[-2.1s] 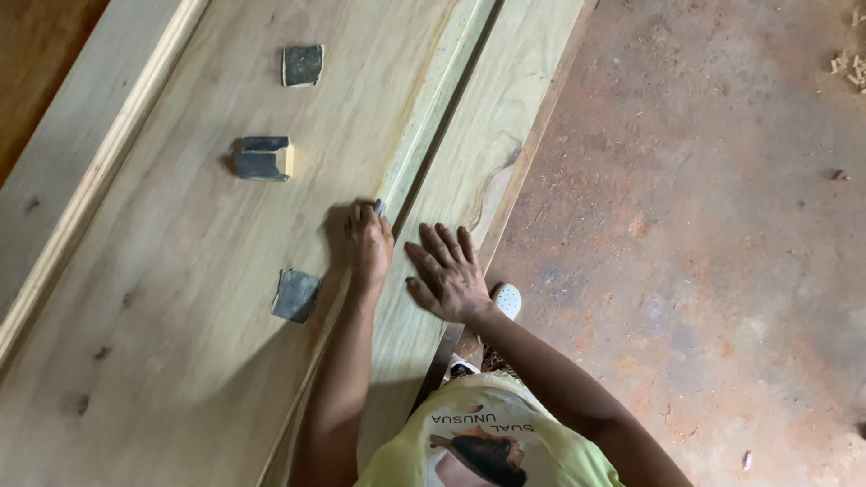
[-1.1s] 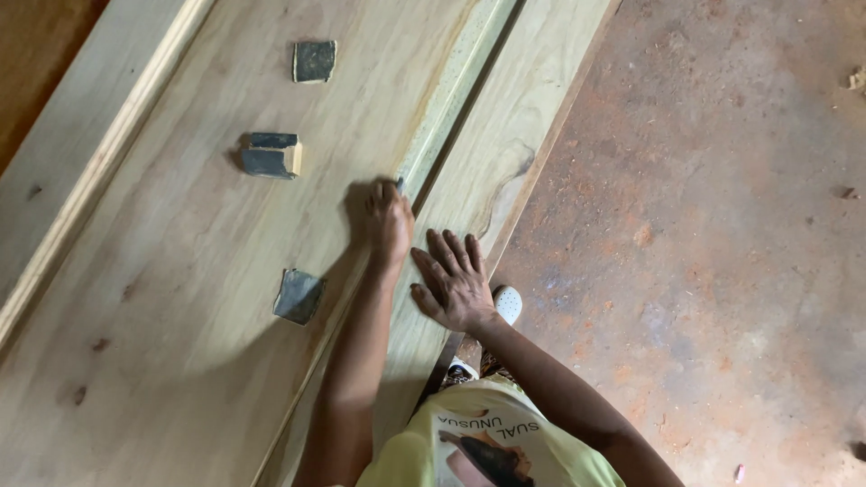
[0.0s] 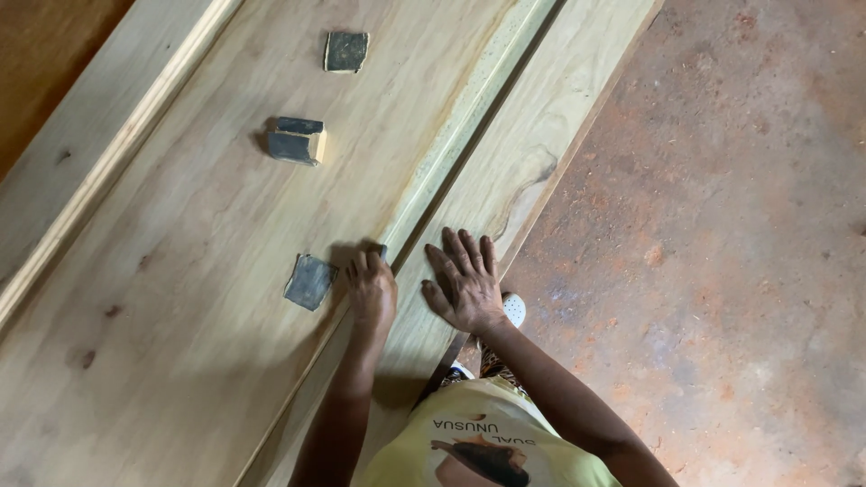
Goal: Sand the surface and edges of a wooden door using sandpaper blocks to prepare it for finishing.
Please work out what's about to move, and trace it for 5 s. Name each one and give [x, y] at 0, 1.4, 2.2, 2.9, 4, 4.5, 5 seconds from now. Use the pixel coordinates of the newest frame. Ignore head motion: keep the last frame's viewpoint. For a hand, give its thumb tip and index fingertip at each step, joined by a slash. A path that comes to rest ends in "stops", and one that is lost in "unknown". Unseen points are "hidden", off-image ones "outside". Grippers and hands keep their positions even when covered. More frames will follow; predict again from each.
narrow folded gray sandpaper: [379, 252] [400, 219] [380, 249] [404, 211] [344, 314] [314, 386] [325, 345]
left hand: [380, 257]/[376, 257] [403, 228]/[400, 221] [383, 257]/[380, 248] [409, 219]/[403, 212] [353, 346]/[340, 308] [328, 357]/[323, 351] [319, 316]/[315, 309]
right hand: [422, 286]/[428, 245] [427, 283]/[430, 244] [428, 282]/[431, 241] [428, 283]/[431, 244] [421, 289]/[428, 242] [406, 261]/[427, 207] [420, 253]/[442, 201]

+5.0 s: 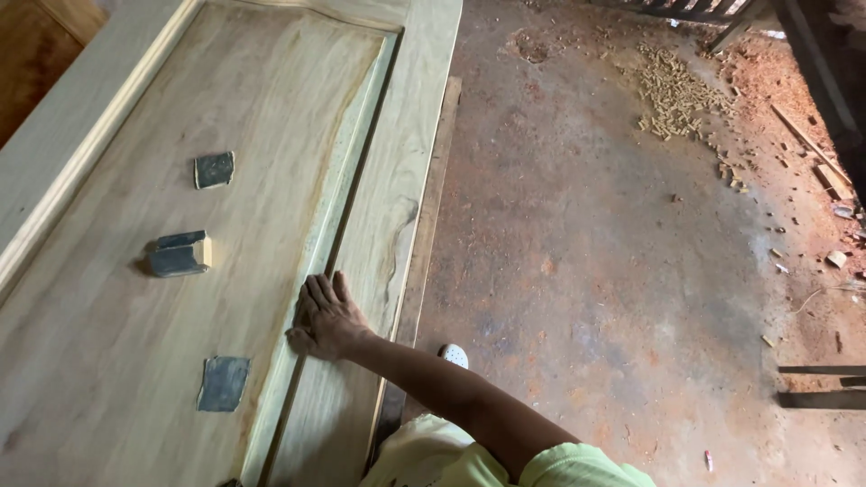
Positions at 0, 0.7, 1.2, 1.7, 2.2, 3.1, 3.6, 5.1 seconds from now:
narrow folded gray sandpaper: [231, 483] [248, 428] [168, 446] [294, 347] [289, 356] [303, 310] [319, 269] [320, 266]
left hand: [217, 453]/[211, 447] [259, 438]/[241, 422] [177, 439]/[165, 436] [307, 352]/[286, 339] [300, 366]/[280, 349] [311, 319]/[295, 306] [325, 276]/[311, 264] [323, 275]/[310, 266]
right hand: [295, 339]/[304, 289] [314, 330]/[314, 311] [318, 334]/[309, 290] [315, 321]/[306, 290] [317, 317]/[299, 291] [314, 317]/[298, 292] [344, 301]/[328, 265] [334, 296]/[320, 267]

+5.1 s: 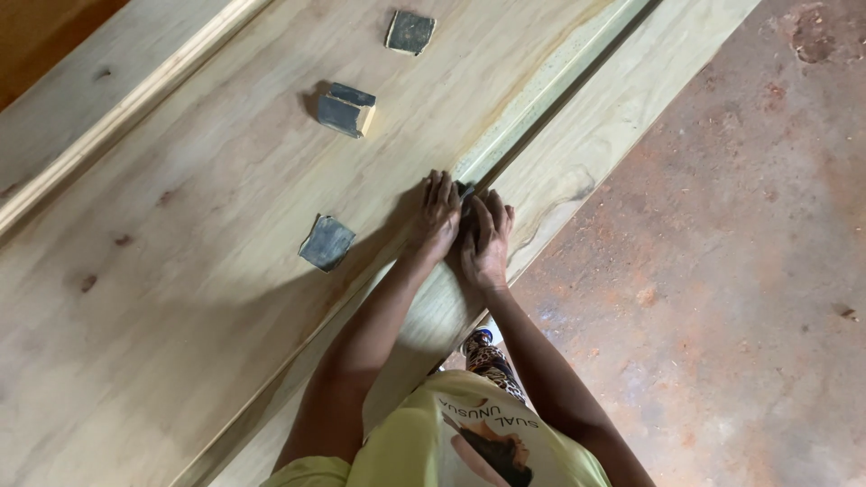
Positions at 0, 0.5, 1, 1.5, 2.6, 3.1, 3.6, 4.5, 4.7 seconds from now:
narrow folded gray sandpaper: [463, 191] [410, 248] [454, 197] [413, 241] [225, 372] [267, 280] [236, 309] stops
worn square gray sandpaper: [326, 242] [326, 242] [326, 242] [326, 242] [326, 242] [326, 242] [326, 242] [398, 256] [383, 257]
left hand: [460, 201]/[452, 184] [409, 259]/[399, 243] [452, 210]/[445, 191] [413, 253]/[405, 237] [230, 381]/[216, 365] [277, 281]/[259, 269] [360, 267]/[345, 241] [378, 226]/[387, 230] [366, 233]/[374, 230]
right hand: [465, 232]/[470, 197] [460, 239]/[465, 206] [470, 230]/[472, 200] [473, 228]/[474, 198] [434, 221]/[469, 192] [418, 244]/[454, 208] [438, 224]/[469, 189] [449, 220]/[461, 188] [450, 222]/[460, 191]

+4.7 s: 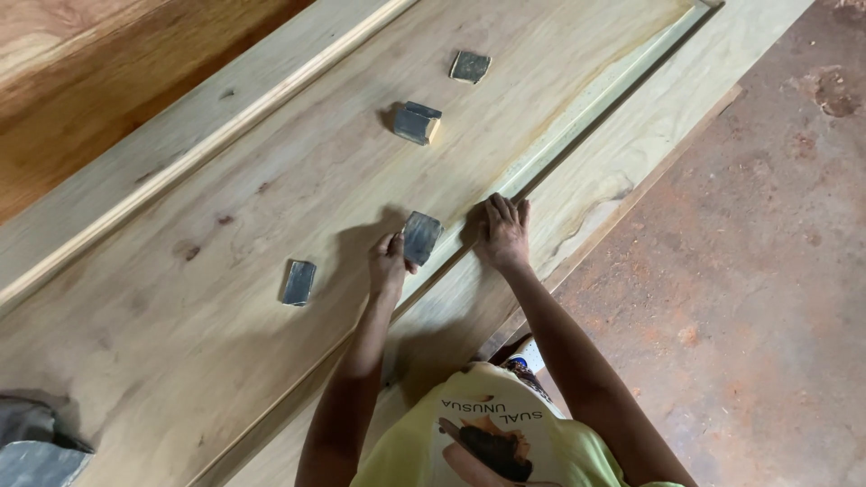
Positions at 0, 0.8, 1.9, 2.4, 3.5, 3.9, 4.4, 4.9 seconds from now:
worn square gray sandpaper: [421, 238] [417, 222] [406, 232] [415, 234] [464, 229] [462, 216] [467, 211] [464, 219]
left hand: [403, 237]/[410, 235] [399, 234]/[404, 230] [411, 225]/[399, 226] [417, 233]/[405, 226] [456, 253]/[454, 233] [455, 255]/[450, 232] [448, 256]/[448, 232] [442, 261]/[445, 231]
right hand: [478, 229]/[487, 202] [474, 238]/[483, 207] [472, 238]/[481, 209] [470, 241]/[480, 209] [475, 251]/[487, 220] [523, 217]/[537, 197] [528, 198]/[544, 182] [526, 202]/[544, 183]

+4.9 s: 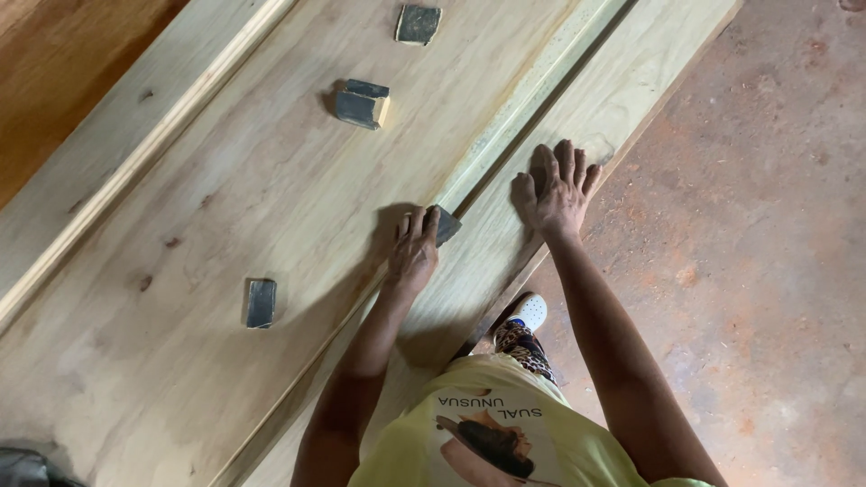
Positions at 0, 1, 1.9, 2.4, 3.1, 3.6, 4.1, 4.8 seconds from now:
worn square gray sandpaper: [441, 226] [442, 230] [399, 233] [408, 241] [421, 226] [447, 234] [452, 235] [455, 242]
left hand: [434, 241]/[434, 209] [433, 243]/[436, 218] [401, 240]/[412, 238] [412, 250]/[404, 265] [429, 240]/[430, 238] [434, 239]/[432, 223] [437, 244]/[439, 218] [442, 245]/[444, 223]
right hand: [523, 175]/[546, 146] [522, 179]/[545, 151] [528, 178]/[549, 151] [469, 221]/[466, 209] [456, 238]/[456, 229] [536, 203]/[536, 186] [453, 256]/[462, 216] [465, 243]/[454, 231]

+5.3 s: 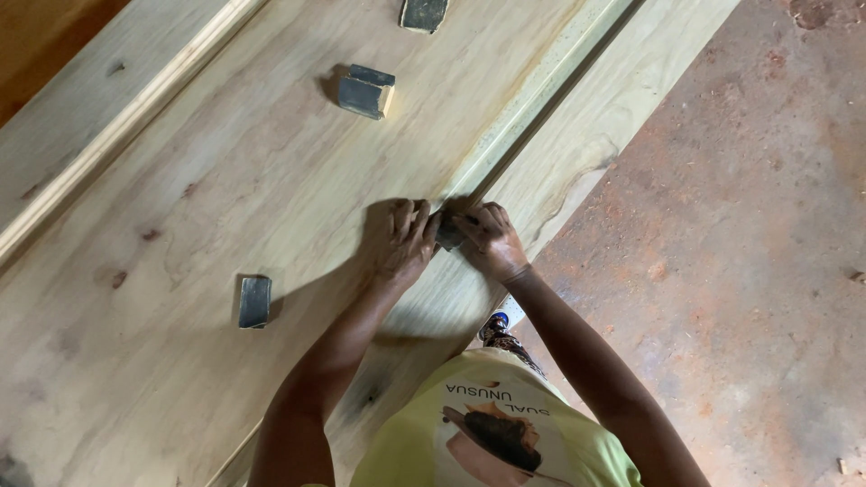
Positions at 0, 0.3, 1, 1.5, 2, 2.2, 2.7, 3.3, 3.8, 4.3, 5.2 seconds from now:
worn square gray sandpaper: [448, 231] [450, 231] [465, 190] [489, 156] [446, 210] [462, 197] [497, 154] [464, 204] [500, 164] [407, 255] [448, 229]
left hand: [434, 237]/[437, 219] [434, 237]/[438, 216] [454, 196]/[455, 179] [473, 168]/[476, 146] [427, 221]/[432, 195] [444, 209]/[448, 185] [479, 164]/[478, 144] [448, 216]/[450, 194] [479, 178]/[481, 156] [386, 263]/[399, 237] [426, 233]/[436, 213]
right hand: [459, 232]/[451, 218] [461, 234]/[451, 218] [480, 193]/[473, 180] [500, 166]/[498, 142] [522, 160]/[525, 133] [521, 159]/[525, 134] [530, 164]/[531, 130] [540, 165]/[538, 137] [538, 169]/[537, 139] [540, 170]/[540, 139] [545, 168]/[543, 138]

